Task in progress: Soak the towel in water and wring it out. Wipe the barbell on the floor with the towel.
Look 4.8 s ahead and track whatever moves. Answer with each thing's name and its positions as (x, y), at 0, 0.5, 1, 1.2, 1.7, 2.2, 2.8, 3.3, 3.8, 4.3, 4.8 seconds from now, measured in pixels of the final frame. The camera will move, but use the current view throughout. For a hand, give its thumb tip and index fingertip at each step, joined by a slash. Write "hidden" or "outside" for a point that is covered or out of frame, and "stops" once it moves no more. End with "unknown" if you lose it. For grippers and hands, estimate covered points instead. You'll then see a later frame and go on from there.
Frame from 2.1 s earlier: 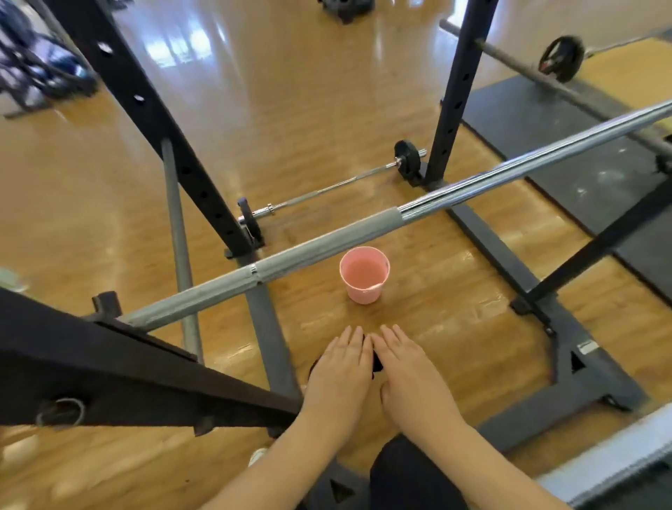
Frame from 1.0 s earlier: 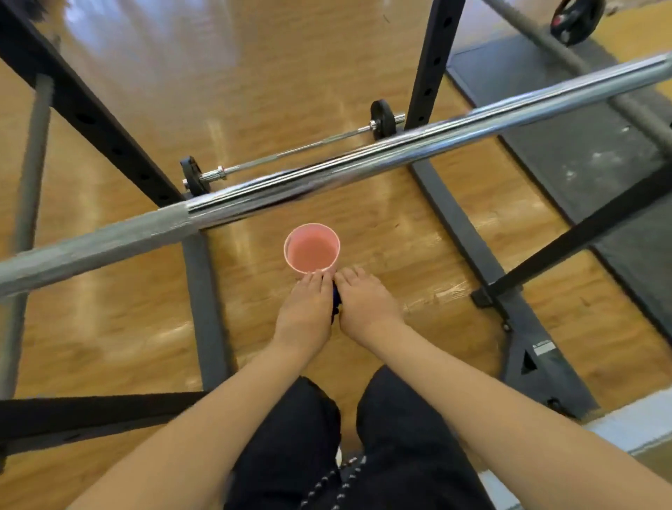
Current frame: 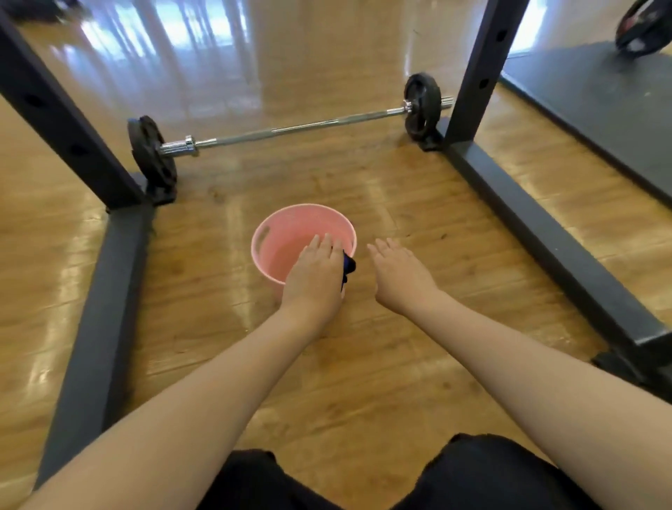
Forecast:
dark blue towel: (344, 267) (319, 221) (364, 136) (370, 121) (332, 110) (313, 91) (285, 115) (284, 126) (282, 124) (284, 128) (277, 130)
left hand: (335, 269)/(335, 222) (310, 221)/(320, 184) (358, 137)/(357, 106) (376, 115)/(378, 87) (336, 105)/(334, 83) (326, 103)/(315, 89) (296, 132)/(280, 116) (286, 124)/(275, 118) (272, 141)/(256, 122) (273, 152)/(259, 130) (262, 136)/(258, 128)
right hand: (377, 274)/(368, 234) (359, 202)/(352, 172) (402, 135)/(394, 108) (406, 110)/(395, 85) (359, 102)/(346, 82) (334, 78)/(322, 64) (294, 113)/(275, 97) (288, 128)/(282, 127) (287, 121)/(279, 118) (287, 132)/(281, 127) (279, 133)/(271, 125)

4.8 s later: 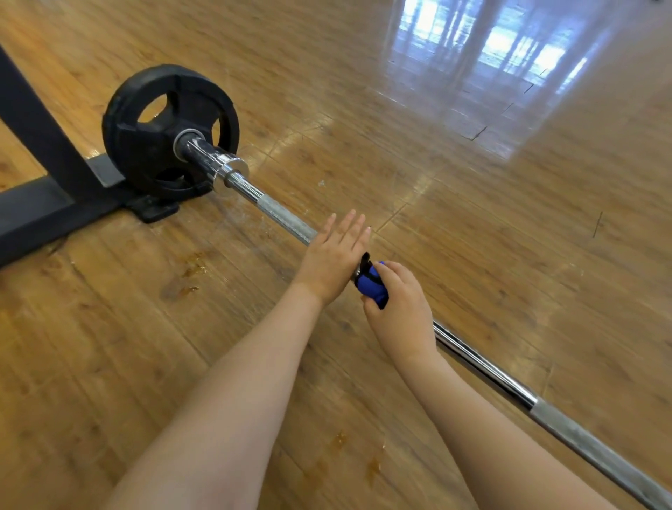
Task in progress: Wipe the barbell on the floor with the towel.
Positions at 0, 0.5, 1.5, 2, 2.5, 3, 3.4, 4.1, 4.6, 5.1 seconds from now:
dark blue towel: (372, 283) (362, 277) (356, 286) (362, 285) (370, 291) (376, 301) (382, 301) (397, 319) (402, 316) (383, 301)
left hand: (344, 261)/(356, 238) (353, 251)/(369, 219) (352, 250)/(365, 225) (354, 248)/(374, 219) (361, 270)/(363, 264) (362, 259)/(381, 235) (366, 262)/(383, 240) (373, 276)/(382, 265) (374, 269)/(403, 248) (337, 248)/(367, 227)
right hand: (370, 294)/(374, 263) (348, 293)/(364, 272) (348, 306)/(361, 271) (365, 305)/(370, 271) (369, 313)/(380, 276) (383, 327)/(384, 284) (383, 324)/(390, 286) (402, 343)/(407, 299) (398, 339)/(412, 295) (382, 324)/(393, 283)

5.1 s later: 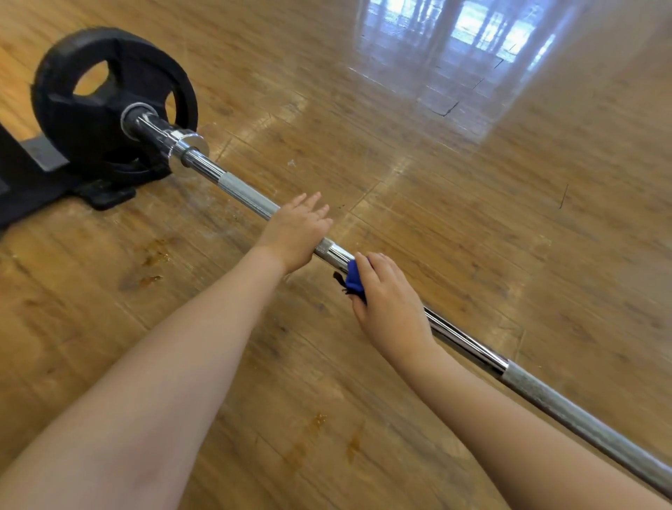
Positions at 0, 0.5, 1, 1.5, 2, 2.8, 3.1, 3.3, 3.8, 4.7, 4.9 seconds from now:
dark blue towel: (355, 280) (361, 286) (355, 278) (353, 280) (353, 277) (368, 286) (348, 270) (380, 297) (362, 284) (336, 262) (354, 283)
left hand: (306, 227)/(336, 205) (303, 232)/(340, 208) (305, 231)/(339, 207) (309, 227)/(338, 202) (307, 232)/(340, 200) (317, 234)/(340, 207) (322, 234)/(347, 220) (319, 236)/(349, 214) (319, 234)/(336, 218) (321, 235)/(343, 203) (322, 239)/(343, 203)
right hand: (355, 302)/(364, 261) (379, 315)/(372, 271) (352, 300)/(370, 260) (361, 309)/(367, 268) (366, 302)/(367, 264) (375, 309)/(377, 274) (354, 294)/(354, 261) (389, 316)/(389, 281) (372, 307)/(373, 271) (346, 298)/(350, 256) (363, 315)/(369, 270)

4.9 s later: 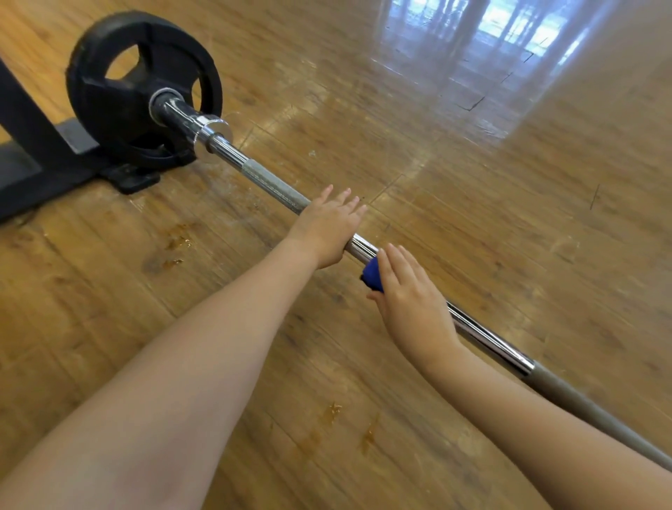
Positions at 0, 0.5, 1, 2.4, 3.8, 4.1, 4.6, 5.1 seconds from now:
dark blue towel: (374, 274) (376, 273) (366, 262) (405, 295) (416, 300) (392, 283) (366, 263) (346, 249)
left hand: (343, 229)/(366, 193) (346, 227)/(367, 204) (346, 228)/(373, 202) (361, 241)/(369, 226) (363, 239)/(387, 231) (364, 239)/(389, 219) (327, 218)/(356, 184) (329, 222)/(360, 197)
right hand: (381, 307)/(390, 261) (401, 301)/(394, 258) (379, 292)/(381, 252) (427, 325)/(423, 280) (428, 331)/(429, 291) (410, 318)/(407, 275) (375, 296)/(377, 257) (363, 278)/(361, 254)

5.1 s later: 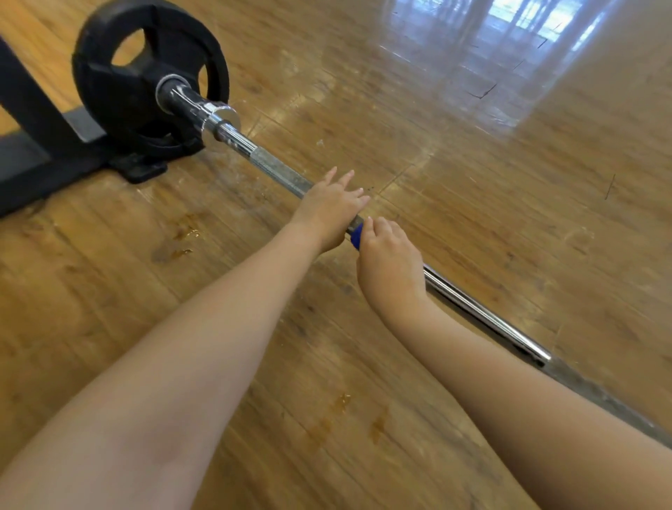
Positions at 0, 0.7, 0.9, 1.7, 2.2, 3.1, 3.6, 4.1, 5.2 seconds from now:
dark blue towel: (358, 237) (375, 251) (428, 289) (436, 293) (442, 299) (429, 293) (430, 290) (444, 298) (398, 266)
left hand: (340, 210)/(371, 184) (340, 217)/(368, 181) (338, 223)/(365, 199) (375, 232)/(401, 210) (375, 230)/(401, 226) (403, 251)/(410, 244) (403, 252)/(412, 253) (413, 257)/(430, 235) (341, 215)/(360, 210)
right hand: (375, 266)/(373, 242) (399, 278)/(393, 248) (447, 320)/(445, 276) (442, 323)/(442, 285) (454, 328)/(452, 288) (451, 326)/(447, 282) (441, 321)/(440, 285) (452, 328)/(452, 292) (406, 294)/(407, 255)

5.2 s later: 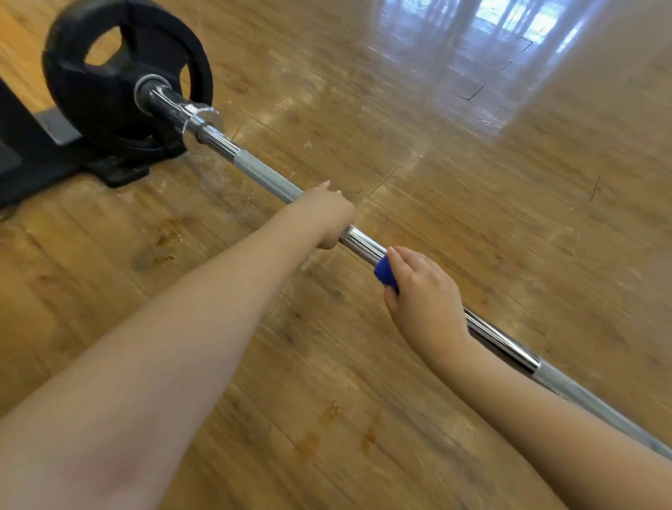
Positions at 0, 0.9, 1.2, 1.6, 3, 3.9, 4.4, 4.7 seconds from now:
dark blue towel: (386, 272) (342, 238) (399, 283) (364, 258) (370, 264) (383, 269) (382, 269) (353, 246)
left hand: (328, 220)/(348, 214) (337, 210)/(355, 182) (324, 217)/(362, 199) (327, 217)/(361, 205) (333, 218)/(356, 199) (334, 216)/(367, 186) (336, 219)/(360, 201) (339, 212)/(357, 189)
right hand: (396, 301)/(396, 261) (354, 268)/(353, 238) (411, 308)/(411, 269) (383, 281)/(376, 256) (389, 284)/(383, 252) (395, 298)/(395, 261) (389, 292)/(392, 256) (364, 277)/(364, 248)

